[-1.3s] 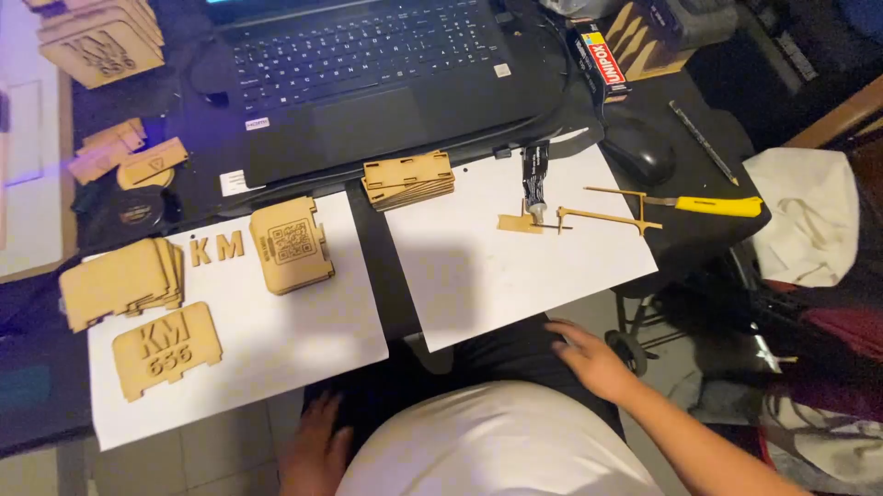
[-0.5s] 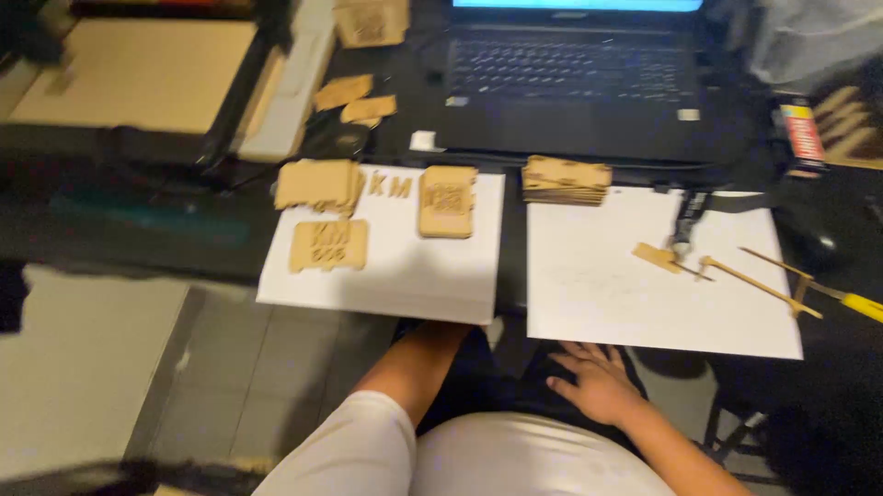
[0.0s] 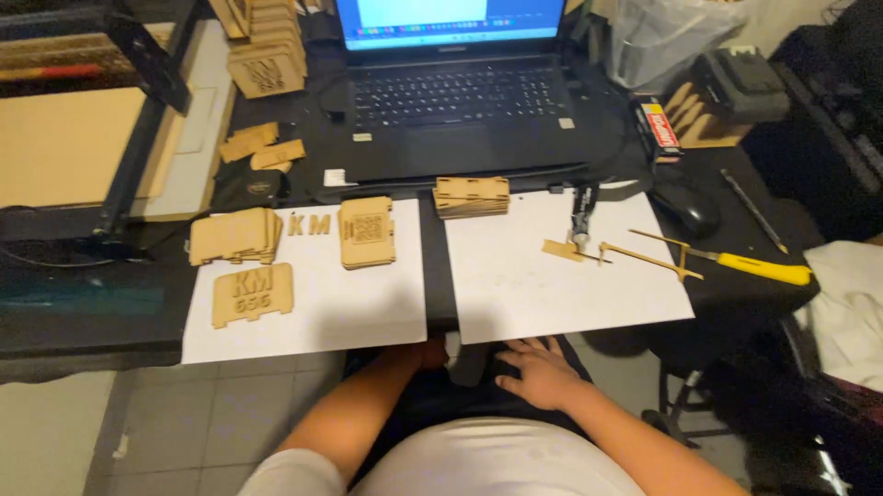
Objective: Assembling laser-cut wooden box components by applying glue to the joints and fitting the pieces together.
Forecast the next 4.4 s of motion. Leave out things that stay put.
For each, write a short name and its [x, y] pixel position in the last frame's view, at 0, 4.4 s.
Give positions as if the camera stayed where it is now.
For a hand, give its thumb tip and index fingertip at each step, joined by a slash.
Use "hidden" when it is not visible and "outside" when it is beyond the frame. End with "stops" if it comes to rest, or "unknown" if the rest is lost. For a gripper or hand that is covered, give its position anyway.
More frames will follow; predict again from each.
left hand: [453, 368]/[439, 356] [276, 373]/[283, 374]
right hand: [497, 381]/[496, 356] [700, 455]/[679, 430]

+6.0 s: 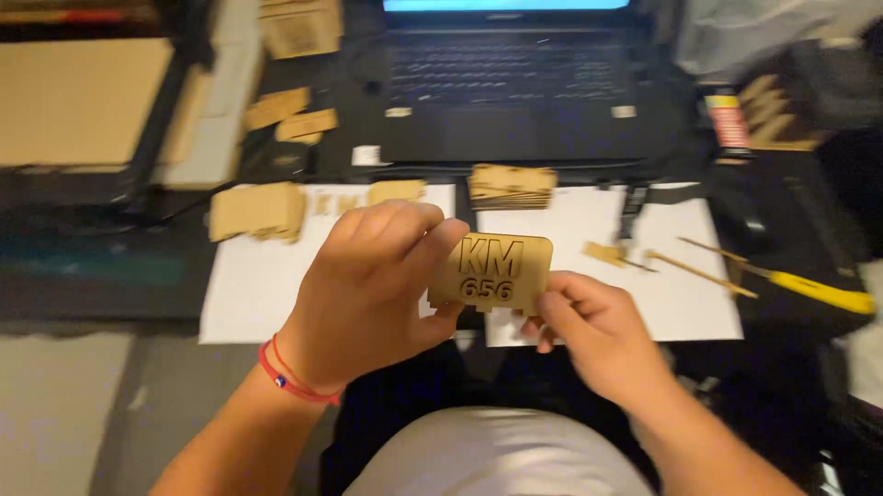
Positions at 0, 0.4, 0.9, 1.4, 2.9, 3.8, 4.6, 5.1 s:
wooden panel marked KM 656: [490, 271] [569, 271] [560, 285] [567, 295] [565, 281] [295, 295] stops
slotted wooden strip: [513, 176] [513, 176] [513, 176] [513, 176] [513, 176] [511, 181] [564, 225] [559, 283]
left hand: [443, 298]/[455, 237] [533, 273]/[544, 243] [528, 283]/[537, 246] [534, 278]/[547, 252] [515, 269]/[513, 226] [275, 289]/[269, 267] [429, 292]/[433, 274] [508, 276]/[516, 258]
right hand: [545, 299]/[527, 304] [613, 294]/[596, 312] [603, 304]/[587, 319] [595, 290]/[584, 288] [598, 306]/[598, 309] [545, 216]/[546, 182] [616, 218]/[610, 231] [608, 277]/[597, 265]

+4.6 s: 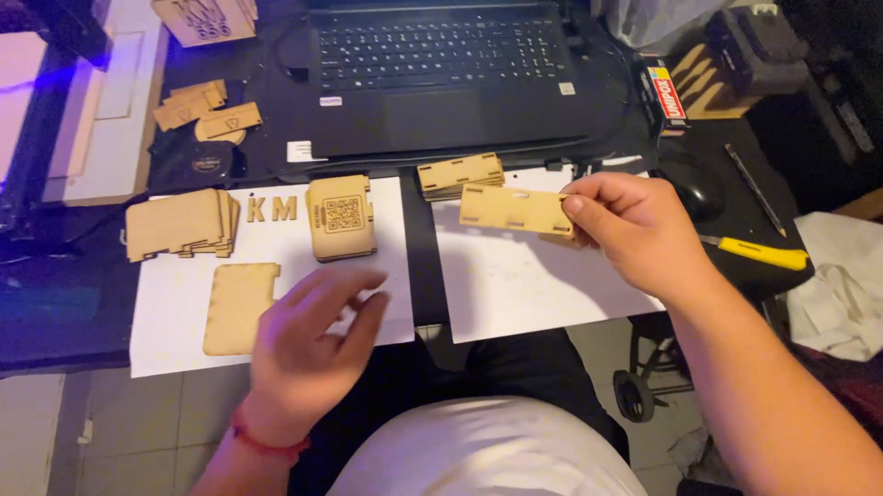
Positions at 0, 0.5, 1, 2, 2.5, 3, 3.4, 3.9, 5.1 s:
slotted wooden strip: [516, 212] [515, 270] [501, 279] stops
slotted wooden strip: [459, 171] [459, 171] [459, 171] [461, 170] [517, 224] [532, 247] [538, 282] [528, 251] [510, 229]
left hand: [379, 298]/[381, 279] [464, 271]/[470, 251] [461, 299]/[470, 293] [440, 195]/[437, 161] [474, 240]/[487, 184] [485, 262]/[491, 227] [472, 286]/[474, 296] [471, 271]/[475, 228] [503, 239]/[481, 249]
right hand: [568, 201]/[563, 215] [565, 260]/[553, 250] [551, 292]/[533, 279] [541, 299]/[537, 276] [567, 266]/[582, 210] [574, 258]/[581, 220] [586, 277]/[586, 285] [578, 247]/[587, 217] [684, 239]/[665, 221]

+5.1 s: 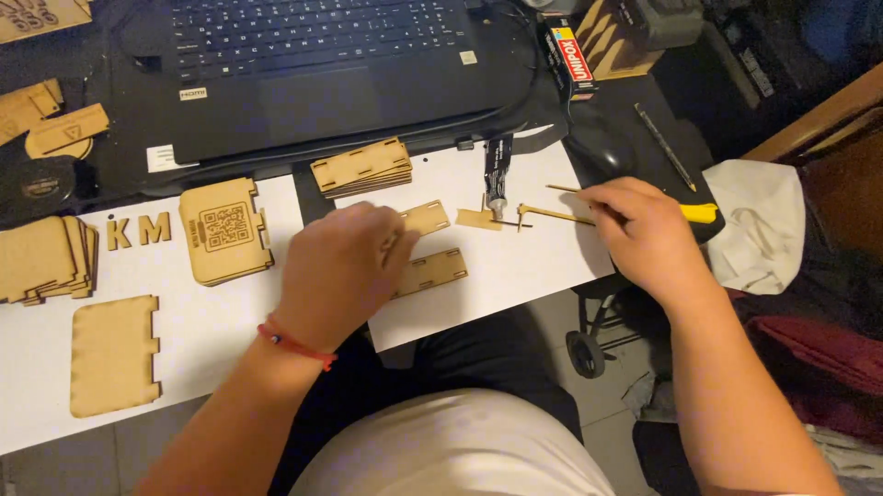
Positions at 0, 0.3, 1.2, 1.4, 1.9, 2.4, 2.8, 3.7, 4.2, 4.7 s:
slotted wooden strip: [414, 222] [409, 227] [395, 240] stops
black glue tube: [497, 175] [498, 175] [496, 178] [490, 178] [497, 184] [449, 242] [468, 198] [479, 247] [496, 310] [484, 328]
small thin applicator stick: [515, 225] [515, 225] [515, 225] [515, 225] [515, 225] [515, 225] [503, 220] [531, 225] [526, 260] [533, 250]
left hand: [408, 233]/[388, 247] [454, 237]/[447, 229] [460, 231]/[456, 227] [462, 231]/[455, 226] [460, 219]/[451, 230] [459, 238]/[475, 209] [459, 215]/[464, 200] [490, 248]/[507, 207] [506, 297]/[532, 255] [498, 316]/[515, 258]
right hand: [596, 209]/[576, 192] [502, 176]/[524, 190] [511, 178]/[519, 182] [500, 192]/[519, 185] [519, 172]/[535, 174] [523, 212]/[515, 206] [510, 227]/[509, 219] [550, 225]/[546, 220] [559, 264]/[541, 249] [567, 258]/[552, 248]

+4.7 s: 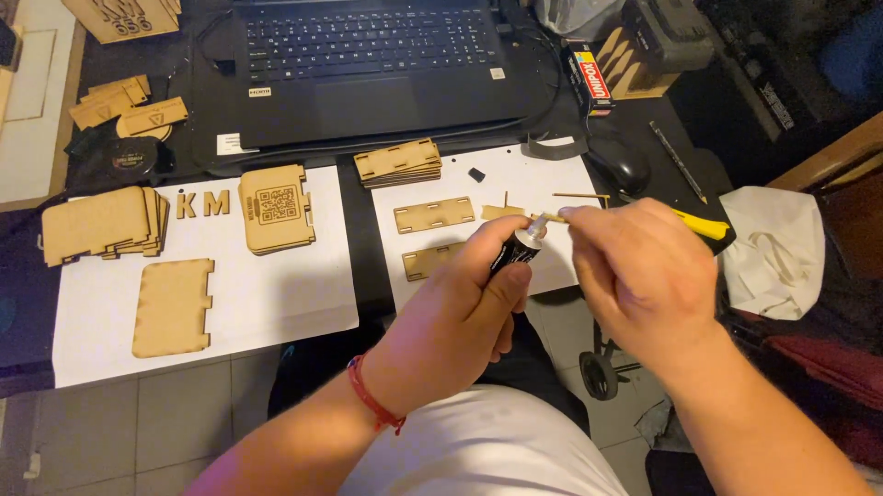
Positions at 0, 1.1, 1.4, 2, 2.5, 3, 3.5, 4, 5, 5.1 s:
black glue tube: [513, 258] [517, 319] [517, 304] [510, 266] [521, 269] [532, 275] stops
small thin applicator stick: [555, 218] [569, 248] [590, 241] [575, 260] [575, 256] [582, 265] stops
left hand: [522, 268]/[538, 227] [528, 287]/[569, 300] [522, 281]/[564, 290] [513, 272]/[531, 259] [519, 271]/[523, 239] [526, 276]/[535, 247] [529, 276]/[534, 247] [525, 279]/[534, 246] [524, 277]/[533, 250] [526, 277]/[535, 253]
right hand: [584, 225]/[572, 216] [582, 248]/[580, 247] [597, 246]/[598, 238] [595, 259]/[590, 253] [603, 255]/[593, 247] [607, 265]/[597, 253] [618, 265]/[598, 253] [615, 263]/[593, 255] [597, 252]/[590, 255] [597, 248]/[590, 254]

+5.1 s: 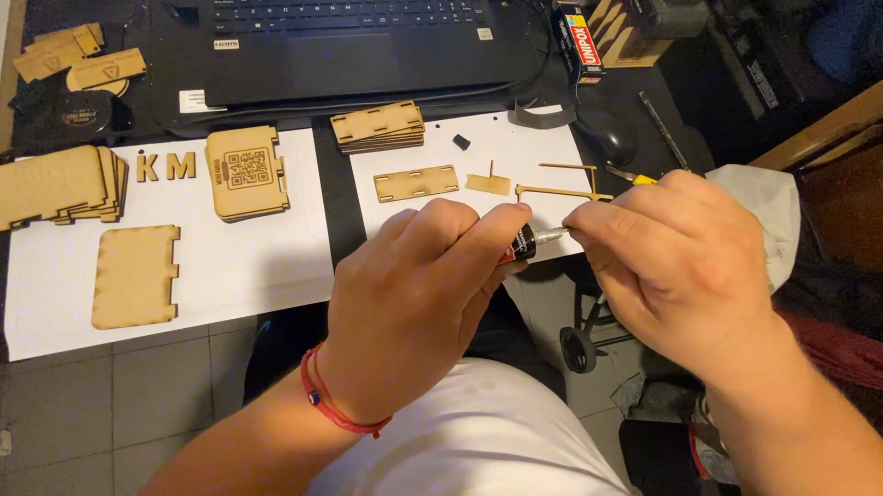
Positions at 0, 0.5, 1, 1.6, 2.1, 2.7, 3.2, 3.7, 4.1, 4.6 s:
black glue tube: [516, 245] [527, 266] [532, 282] [504, 281] [519, 289] [526, 300] [523, 296] [520, 293] [515, 287] [496, 256]
small thin applicator stick: [563, 230] [573, 247] [580, 265] [597, 302] [585, 251] [578, 311] [566, 300] [572, 306] [576, 302] [594, 243]
left hand: [507, 244]/[517, 219] [502, 252]/[533, 230] [506, 257]/[542, 246] [528, 275]/[543, 270] [509, 270]/[525, 247] [498, 275]/[530, 264] [510, 276]/[528, 260] [514, 289]/[527, 262] [510, 288]/[526, 255] [507, 271]/[522, 236]
right hand: [582, 216]/[574, 222] [594, 246]/[582, 259] [606, 266]/[583, 280] [619, 293]/[608, 324] [601, 256]/[589, 250] [579, 298]/[562, 291] [576, 295]/[554, 292] [588, 296]/[567, 298] [594, 296]/[588, 313] [608, 250]/[594, 253]

